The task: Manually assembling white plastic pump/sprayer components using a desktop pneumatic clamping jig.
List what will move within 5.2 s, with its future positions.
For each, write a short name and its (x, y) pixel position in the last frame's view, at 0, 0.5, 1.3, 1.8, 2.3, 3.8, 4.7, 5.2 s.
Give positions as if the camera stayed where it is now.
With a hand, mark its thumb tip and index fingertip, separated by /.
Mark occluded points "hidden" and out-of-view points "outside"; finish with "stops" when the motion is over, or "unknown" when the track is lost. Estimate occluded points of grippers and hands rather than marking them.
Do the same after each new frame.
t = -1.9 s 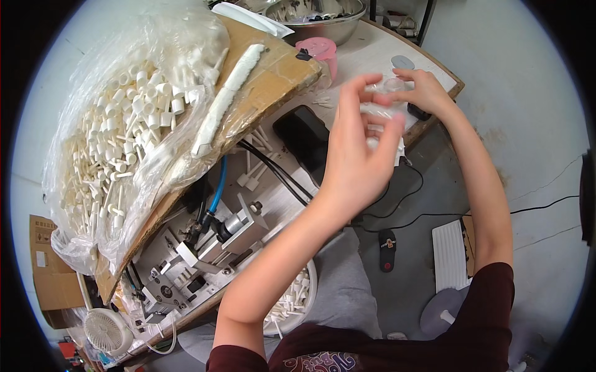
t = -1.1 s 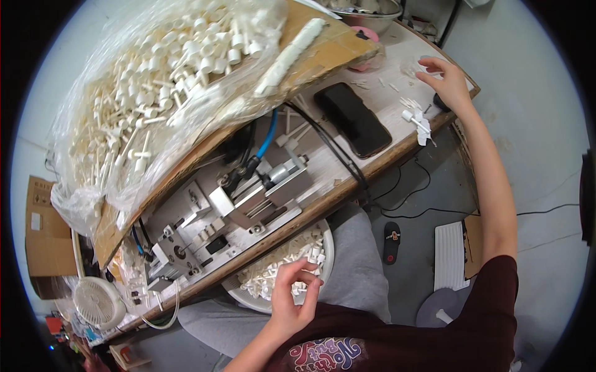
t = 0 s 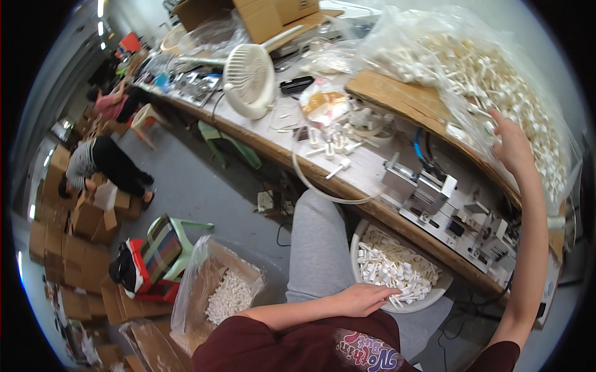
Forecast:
white plastic cap with stem: hidden hidden (458, 233) (462, 215) (462, 213) hidden hidden hidden
white plastic cap with stem: hidden (507, 133) (476, 269) (492, 270) (482, 252) (476, 219) (462, 251) (458, 237)
left hand: (385, 303)/(399, 291) (401, 300)/(419, 285) (440, 253)/(455, 241) (444, 247)/(454, 236) (443, 246)/(453, 236) (456, 239)/(476, 229) (444, 270)/(460, 260) (443, 260)/(457, 246)
right hand: (503, 145)/(492, 115) (512, 149)/(513, 134) (465, 268)/(479, 254) (471, 282)/(493, 261) (459, 269)/(476, 260) (554, 171)/(555, 163) (510, 127)/(529, 135) (502, 120)/(516, 127)

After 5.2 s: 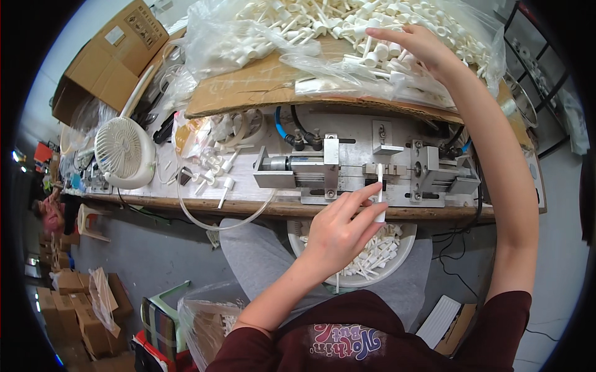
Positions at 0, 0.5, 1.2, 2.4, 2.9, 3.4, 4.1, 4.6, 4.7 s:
white plastic cap with stem: (380, 193) (376, 171) (373, 163) hidden hidden hidden hidden hidden hidden
white plastic cap with stem: hidden hidden hidden (413, 210) (385, 186) (406, 196) (375, 165) (375, 179) (375, 179)
white plastic cap with stem: hidden hidden hidden (378, 227) (378, 214) (352, 217) (343, 220) (345, 223) (353, 215)
white plastic cap with stem: hidden hidden hidden hidden (364, 206) (343, 196) (329, 199) (331, 196) (341, 200)
left hand: (377, 225)/(382, 205) (372, 216)/(377, 199) (371, 209)/(375, 193) (364, 204)/(384, 199) (359, 204)/(382, 201) (347, 209)/(361, 208) (328, 208)/(349, 211) (337, 212)/(350, 214) (345, 214)/(361, 218)
right hand: (374, 36)/(401, 35) (411, 47)/(408, 37) (408, 65)/(386, 49) (400, 221)/(402, 211) (393, 231)/(382, 208) (396, 218)/(401, 194) (377, 211)/(377, 195) (367, 250)/(366, 229) (363, 254)/(363, 237)

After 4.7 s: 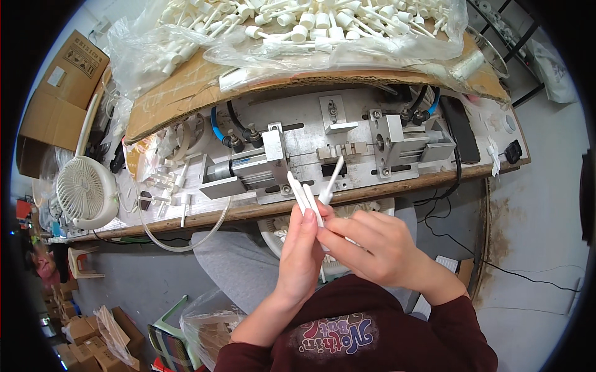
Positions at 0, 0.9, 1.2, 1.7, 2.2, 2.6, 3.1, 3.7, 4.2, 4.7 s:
white plastic cap with stem: (315, 209) (331, 144) (333, 162) hidden hidden hidden hidden hidden hidden hidden
white plastic cap with stem: (304, 202) (287, 212) (278, 211) (330, 215) (339, 170) (332, 144) hidden hidden hidden hidden
white plastic cap with stem: (298, 195) (281, 203) (270, 212) (314, 219) (290, 211) (300, 206) (305, 189) (333, 145) (331, 143) (337, 185)
white plastic cap with stem: hidden hidden hidden hidden hidden hidden hidden (340, 41) (352, 108) (359, 211)
left hand: (305, 211)/(324, 210) (279, 209)/(303, 220) (270, 206)/(289, 211) (317, 213)/(333, 190) (305, 211)/(306, 186) (322, 231)/(295, 175) (315, 225)/(309, 200) (337, 192)/(339, 177) (336, 193)/(338, 177) (360, 238)/(353, 195)
right hand: (335, 249)/(329, 233) (343, 195)/(342, 180) (344, 210)/(340, 192) (337, 250)/(332, 238) (351, 200)/(347, 185) (348, 196)/(349, 187) (364, 111)/(370, 93) (363, 50)/(365, 41) (373, 8)/(378, 13) (366, 197)/(353, 171)

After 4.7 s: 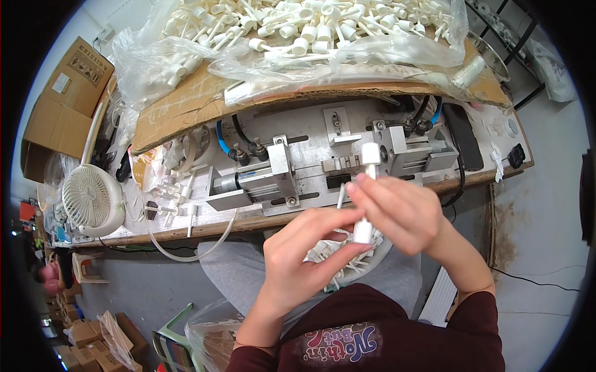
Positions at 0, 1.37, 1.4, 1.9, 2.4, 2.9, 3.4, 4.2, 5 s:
white plastic cap with stem: (363, 223) (333, 185) (333, 185) hidden hidden hidden hidden hidden hidden
white plastic cap with stem: (372, 164) (341, 186) (338, 183) (336, 155) (336, 153) (352, 218) hidden hidden hidden
white plastic cap with stem: hidden hidden hidden hidden hidden hidden (391, 11) (336, 159) hidden
white plastic cap with stem: hidden hidden hidden hidden hidden hidden hidden (395, 159) (346, 185)
white plastic cap with stem: hidden hidden hidden hidden (351, 13) (362, 14) (420, 38) (426, 186) (400, 202)
white plastic cap with stem: hidden hidden hidden hidden hidden hidden hidden (411, 151) (383, 184)
left hand: (364, 249)/(357, 207) (349, 224)/(348, 200) (344, 221)/(343, 197) (342, 206)/(345, 189) (343, 205)/(345, 188) (355, 252)/(353, 235) (360, 255)/(359, 204) (341, 204)/(344, 187) (355, 215)/(357, 196)
right hand: (370, 209)/(356, 184) (380, 111)/(380, 108) (387, 85)/(385, 80) (340, 38)/(309, 23) (341, 23)/(343, 9) (344, 21)/(348, 14) (382, 40)/(384, 24) (404, 188)/(413, 168) (392, 210)/(388, 192)

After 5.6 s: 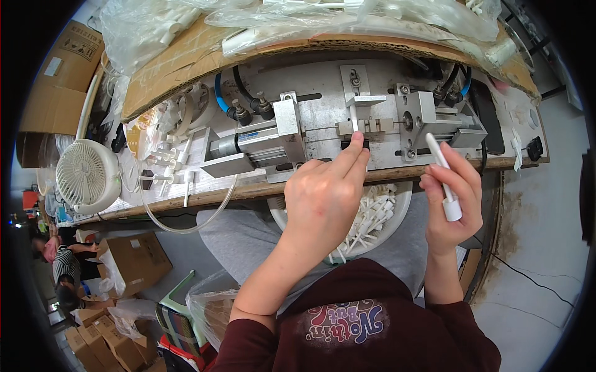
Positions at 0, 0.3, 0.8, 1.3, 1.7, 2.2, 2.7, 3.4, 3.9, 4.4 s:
white plastic cap with stem: (355, 122) (356, 141) hidden hidden hidden hidden hidden hidden hidden hidden
white plastic cap with stem: (445, 181) (412, 188) (354, 129) (355, 124) hidden hidden hidden hidden hidden hidden
white plastic cap with stem: (409, 155) (409, 154) (418, 157) (433, 176) (378, 158) (353, 118) (354, 118) (368, 211) hidden hidden
left hand: (358, 176)/(362, 154) (398, 229)/(398, 201) (362, 181)/(365, 159) (368, 183)/(371, 155) (371, 202)/(376, 180) (356, 175)/(359, 154) (356, 176)/(361, 157) (362, 240)/(366, 227) (371, 258)/(376, 204) (377, 262)/(380, 203)
right hand: (421, 179)/(429, 167) (406, 187)/(408, 165) (417, 175)/(422, 162) (441, 177)/(438, 143) (396, 165)/(377, 128) outside outside outside outside outside

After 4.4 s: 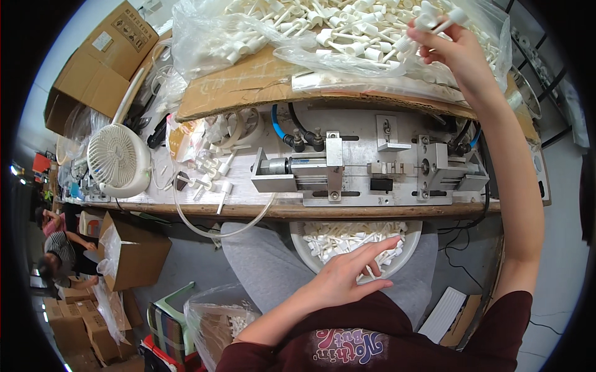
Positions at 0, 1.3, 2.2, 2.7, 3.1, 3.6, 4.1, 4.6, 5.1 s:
white plastic cap with stem: hidden (372, 216) (390, 167) (384, 164) (377, 213) (372, 258) (388, 226) (392, 217) (353, 258)
white plastic cap with stem: hidden (444, 198) (440, 220) (440, 226) (428, 220) (409, 208) (386, 161) (385, 159) (382, 191)
white plastic cap with stem: hidden hidden (426, 223) (424, 219) (425, 203) (414, 193) (418, 199) (426, 204) (406, 248)
pair of white plastic caps with stems: (440, 20) (466, 195) (457, 214) (460, 228) (446, 249) (432, 242) (445, 235) (460, 223) (445, 220)
left hand: (388, 286)/(398, 234) (374, 246)/(376, 220) (384, 210)/(387, 192) (378, 204)/(385, 188) (377, 240)/(376, 211) (391, 243)/(395, 222) (381, 209)/(382, 193) (383, 208)/(386, 193) (393, 271)/(408, 236)
right hand: (415, 32)/(413, 26) (460, 198)/(456, 186) (439, 222)/(441, 207) (429, 231)/(438, 218) (416, 228)/(426, 214) (410, 219)/(419, 204) (413, 218)/(423, 206) (433, 218)/(434, 205) (428, 231)/(417, 224)

